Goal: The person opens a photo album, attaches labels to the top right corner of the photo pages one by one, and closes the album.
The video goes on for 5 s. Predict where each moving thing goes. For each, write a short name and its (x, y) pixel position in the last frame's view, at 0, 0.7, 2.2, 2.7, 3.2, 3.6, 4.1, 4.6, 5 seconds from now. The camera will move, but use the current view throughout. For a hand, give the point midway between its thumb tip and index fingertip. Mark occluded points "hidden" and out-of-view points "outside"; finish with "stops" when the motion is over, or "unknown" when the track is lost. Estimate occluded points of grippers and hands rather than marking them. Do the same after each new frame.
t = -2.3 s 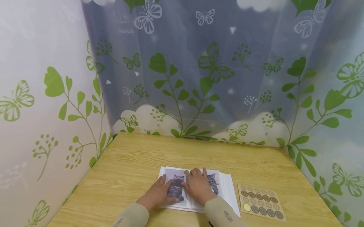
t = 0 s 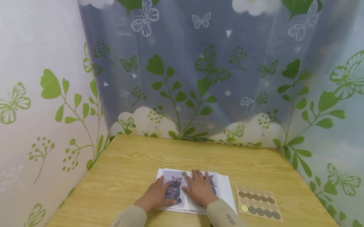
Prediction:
right hand: (184, 176) (182, 175) (222, 175) (237, 181) (252, 186) (257, 189) (267, 194) (272, 197) (273, 201)

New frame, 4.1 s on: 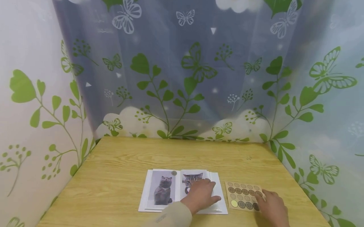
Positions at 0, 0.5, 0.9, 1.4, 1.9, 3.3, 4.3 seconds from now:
sheet of round stickers: (246, 197) (246, 197) (246, 197) (247, 197) (246, 193) (235, 178) (232, 180)
round brown sticker: (242, 204) (242, 204) (242, 204) (242, 204) (241, 198) (228, 179) (227, 180)
left hand: (215, 187) (227, 190) (225, 193) (226, 197) (226, 189) (219, 172) (221, 177)
right hand: (255, 188) (259, 191) (261, 194) (260, 198) (259, 196) (251, 181) (248, 179)

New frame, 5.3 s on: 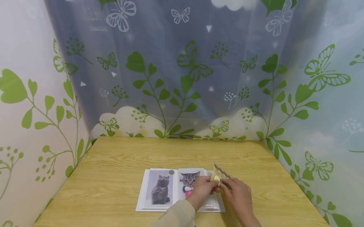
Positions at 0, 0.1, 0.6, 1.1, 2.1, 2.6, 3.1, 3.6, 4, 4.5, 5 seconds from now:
sheet of round stickers: (223, 175) (223, 175) (222, 176) (223, 176) (224, 178) (225, 184) (231, 188) (236, 191) (244, 193) stops
round brown sticker: (222, 181) (222, 181) (222, 182) (223, 183) (228, 184) (236, 183) (242, 183) (242, 183) (238, 184) (234, 184) (229, 181)
left hand: (218, 178) (218, 179) (219, 180) (218, 180) (214, 175) (212, 175) (218, 181) (226, 185) (220, 185) (201, 181) (191, 183)
right hand: (219, 179) (219, 180) (219, 181) (220, 180) (226, 180) (234, 178) (239, 178) (239, 178) (236, 178) (232, 179) (226, 176)

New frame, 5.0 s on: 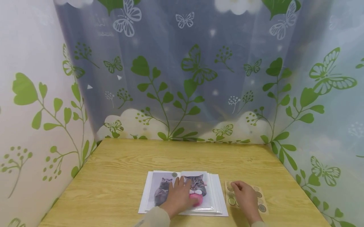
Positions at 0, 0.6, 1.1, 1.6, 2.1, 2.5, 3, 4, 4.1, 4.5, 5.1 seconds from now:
round brown sticker: (232, 184) (220, 178) (211, 173) (209, 170) (206, 171) (205, 173) (203, 175) stops
right hand: (230, 180) (221, 174) (211, 169) (208, 167) (206, 168) (204, 170) (201, 173) (199, 177) (199, 176) (201, 176) (204, 176)

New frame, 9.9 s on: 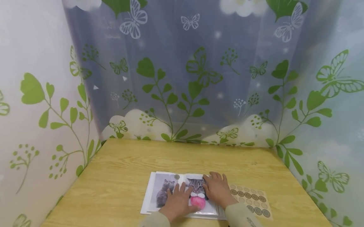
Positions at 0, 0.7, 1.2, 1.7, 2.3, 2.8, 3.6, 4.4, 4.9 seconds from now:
round brown sticker: (206, 178) (206, 178) (206, 178) (206, 178) (206, 178) (206, 178) (206, 178) (204, 173) (204, 170)
left hand: (195, 193) (195, 193) (195, 193) (195, 193) (195, 192) (196, 193) (196, 196) (196, 189) (199, 181)
right hand: (203, 176) (206, 178) (206, 179) (206, 180) (212, 182) (214, 186) (211, 189) (211, 182) (210, 180)

